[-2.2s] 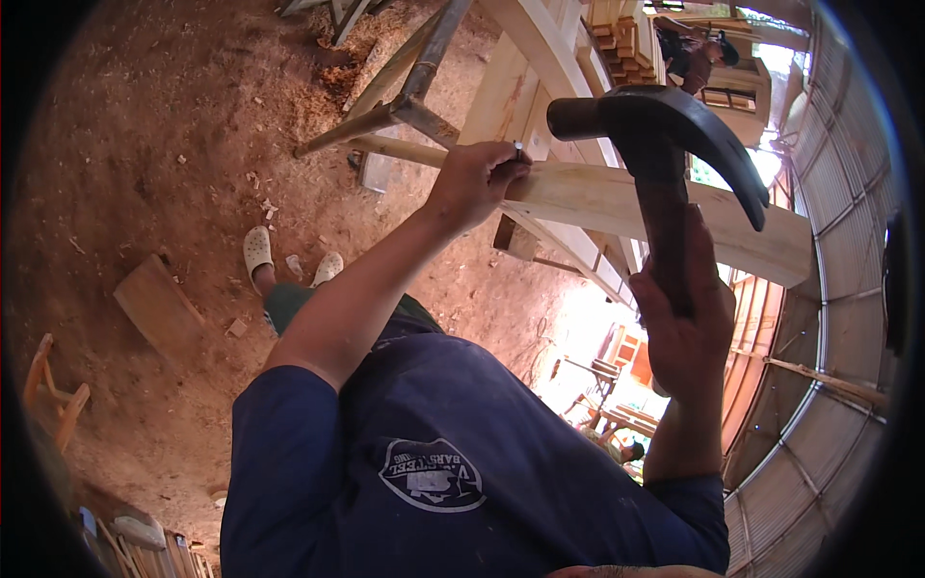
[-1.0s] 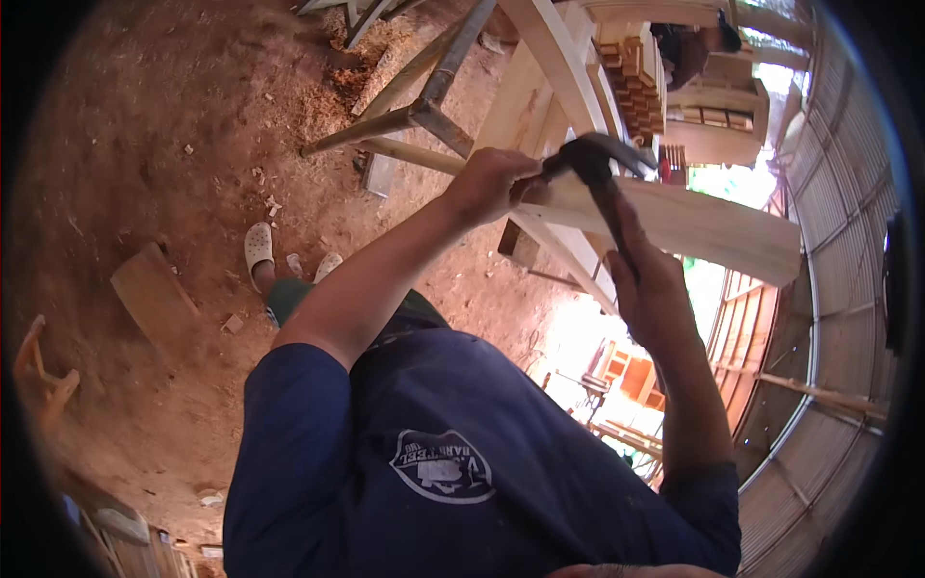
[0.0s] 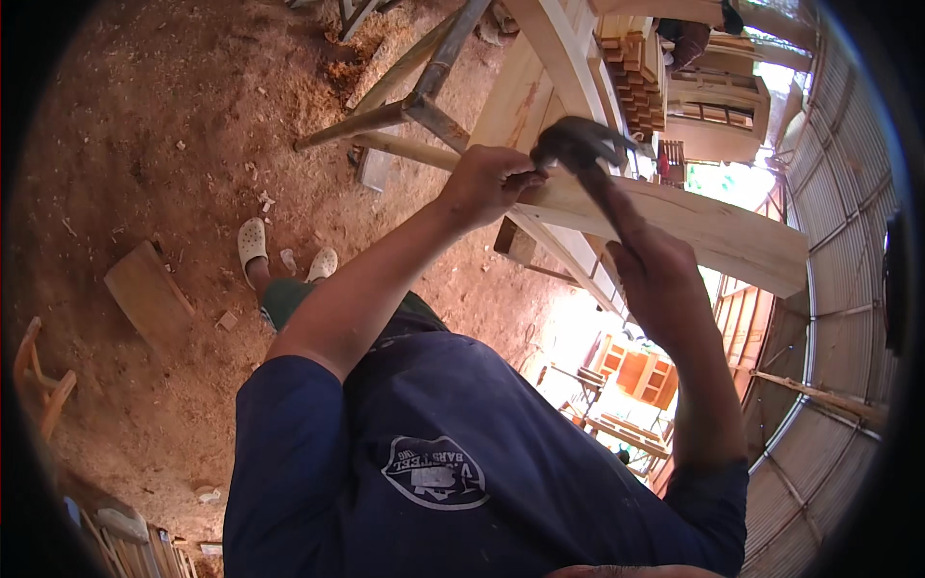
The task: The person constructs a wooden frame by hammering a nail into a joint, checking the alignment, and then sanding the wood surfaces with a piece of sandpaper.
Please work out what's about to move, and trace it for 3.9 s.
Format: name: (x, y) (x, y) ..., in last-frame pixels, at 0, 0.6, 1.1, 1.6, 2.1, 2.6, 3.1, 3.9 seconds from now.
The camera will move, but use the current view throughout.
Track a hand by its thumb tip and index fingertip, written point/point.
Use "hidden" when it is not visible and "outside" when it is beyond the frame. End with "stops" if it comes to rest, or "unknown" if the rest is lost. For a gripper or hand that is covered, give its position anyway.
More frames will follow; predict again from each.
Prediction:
claw hammer with wooden handle: (597, 181) (635, 171) (521, 341) (470, 342) (406, 331) (324, 330) (323, 279) (433, 288)
metal nails: (536, 171) (510, 158) (502, 97) (484, 150) (498, 185) (510, 217) (520, 247) (529, 245)
left hand: (533, 176)/(535, 170) (518, 171)/(521, 167) (525, 118)/(520, 126) (497, 154)/(486, 158) (565, 73)/(563, 74) (631, 147)/(624, 151) (521, 238)/(518, 235) (531, 232)/(528, 233)
right hand: (627, 245)/(627, 177) (620, 255)/(644, 184) (518, 377)/(530, 341) (458, 366)/(477, 341) (378, 348)/(404, 349) (289, 334)/(318, 347) (289, 251)/(302, 297) (428, 227)/(418, 306)

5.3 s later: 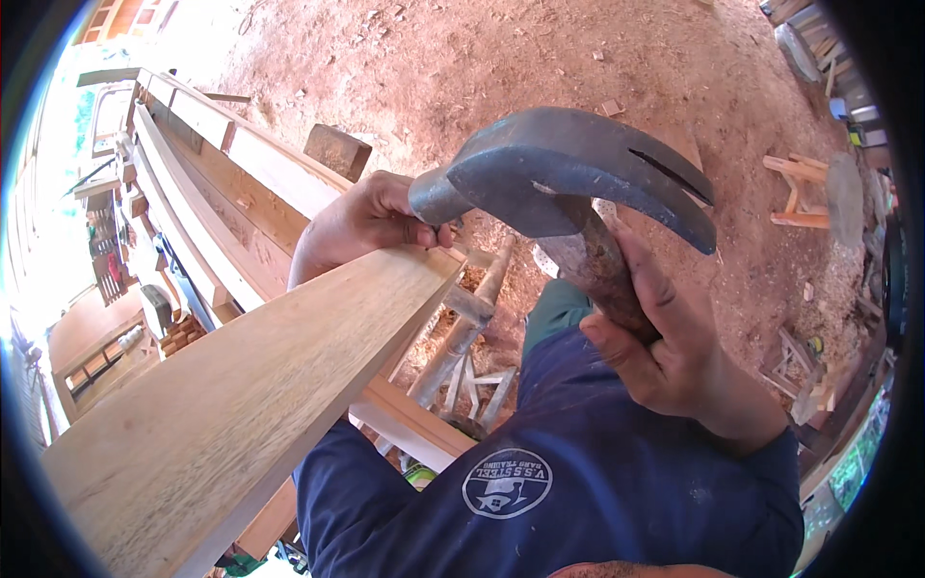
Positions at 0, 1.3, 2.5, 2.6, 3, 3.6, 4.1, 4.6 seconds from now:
claw hammer with wooden handle: (575, 236) (588, 219) (497, 108) (540, 131) (582, 189) (594, 199) (713, 111) (595, 179)
metal nails: (437, 231) (405, 169) (425, 175) (424, 194) (430, 216) (438, 220) (446, 212) (433, 225)
left hand: (432, 245)/(443, 240) (420, 164)/(411, 127) (438, 210)/(450, 198) (428, 212)/(442, 203) (415, 238)/(432, 237) (423, 243)/(439, 241) (433, 247)/(446, 241) (427, 238)/(434, 239)
right hand: (594, 333)/(607, 224) (610, 286)/(615, 209) (508, 221)/(485, 163) (544, 239)/(528, 182) (588, 284)/(577, 224) (603, 296)/(632, 171) (655, 267)/(665, 163) (622, 268)/(624, 164)

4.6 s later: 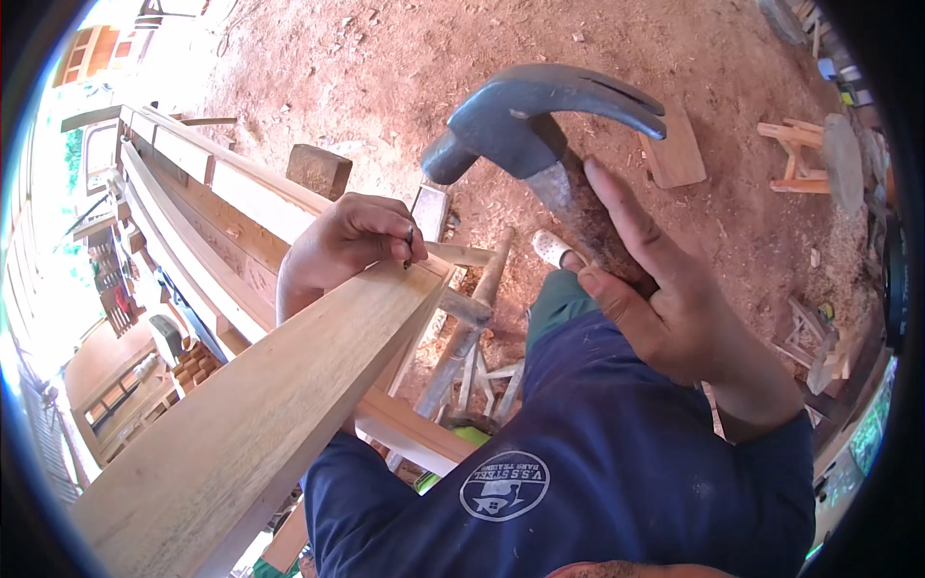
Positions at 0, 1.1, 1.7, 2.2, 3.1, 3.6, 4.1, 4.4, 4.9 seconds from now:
claw hammer with wooden handle: (561, 185) (516, 147) (375, 152) (507, 144) (516, 212) (598, 155) (608, 85) (605, 71) (634, 257)
metal nails: (409, 243) (404, 206) (398, 210) (408, 245) (410, 247) (207, 265) (393, 297) (487, 310) (584, 321)
left hand: (404, 257)/(411, 257) (403, 211)/(405, 205) (410, 244)/(408, 225) (405, 266)/(412, 260) (408, 260)/(413, 252) (195, 309)/(202, 295) (270, 481)/(254, 437) (291, 433)/(275, 406) (580, 322)/(572, 314)
right hand: (599, 277)/(591, 165) (547, 264)/(513, 176) (433, 246)/(406, 209) (524, 253)/(501, 190) (572, 280)/(549, 178) (627, 198)/(605, 142) (645, 115)/(604, 88) (646, 100)/(618, 90) (680, 256)/(660, 255)

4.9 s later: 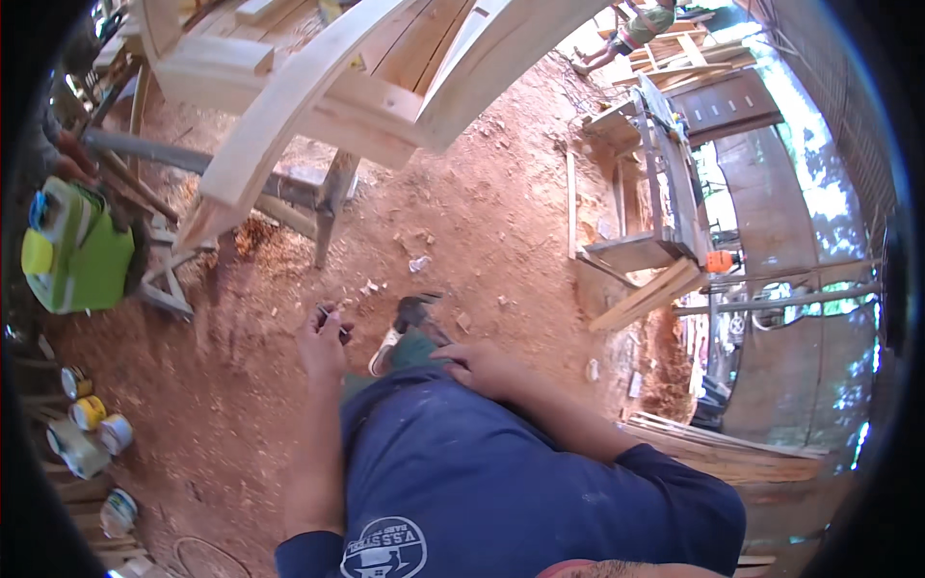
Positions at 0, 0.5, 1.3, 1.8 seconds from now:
claw hammer with wooden handle: (426, 328) (414, 341) (429, 314) (499, 261)
metal nails: (331, 316) (318, 339) (329, 332) hidden
left hand: (332, 310)/(333, 302) (323, 334)/(325, 327) (333, 321)/(338, 324) (376, 99)/(370, 101)
right hand: (449, 366)/(435, 353) (440, 379)/(423, 368) (445, 348)/(432, 336) (496, 277)/(489, 277)

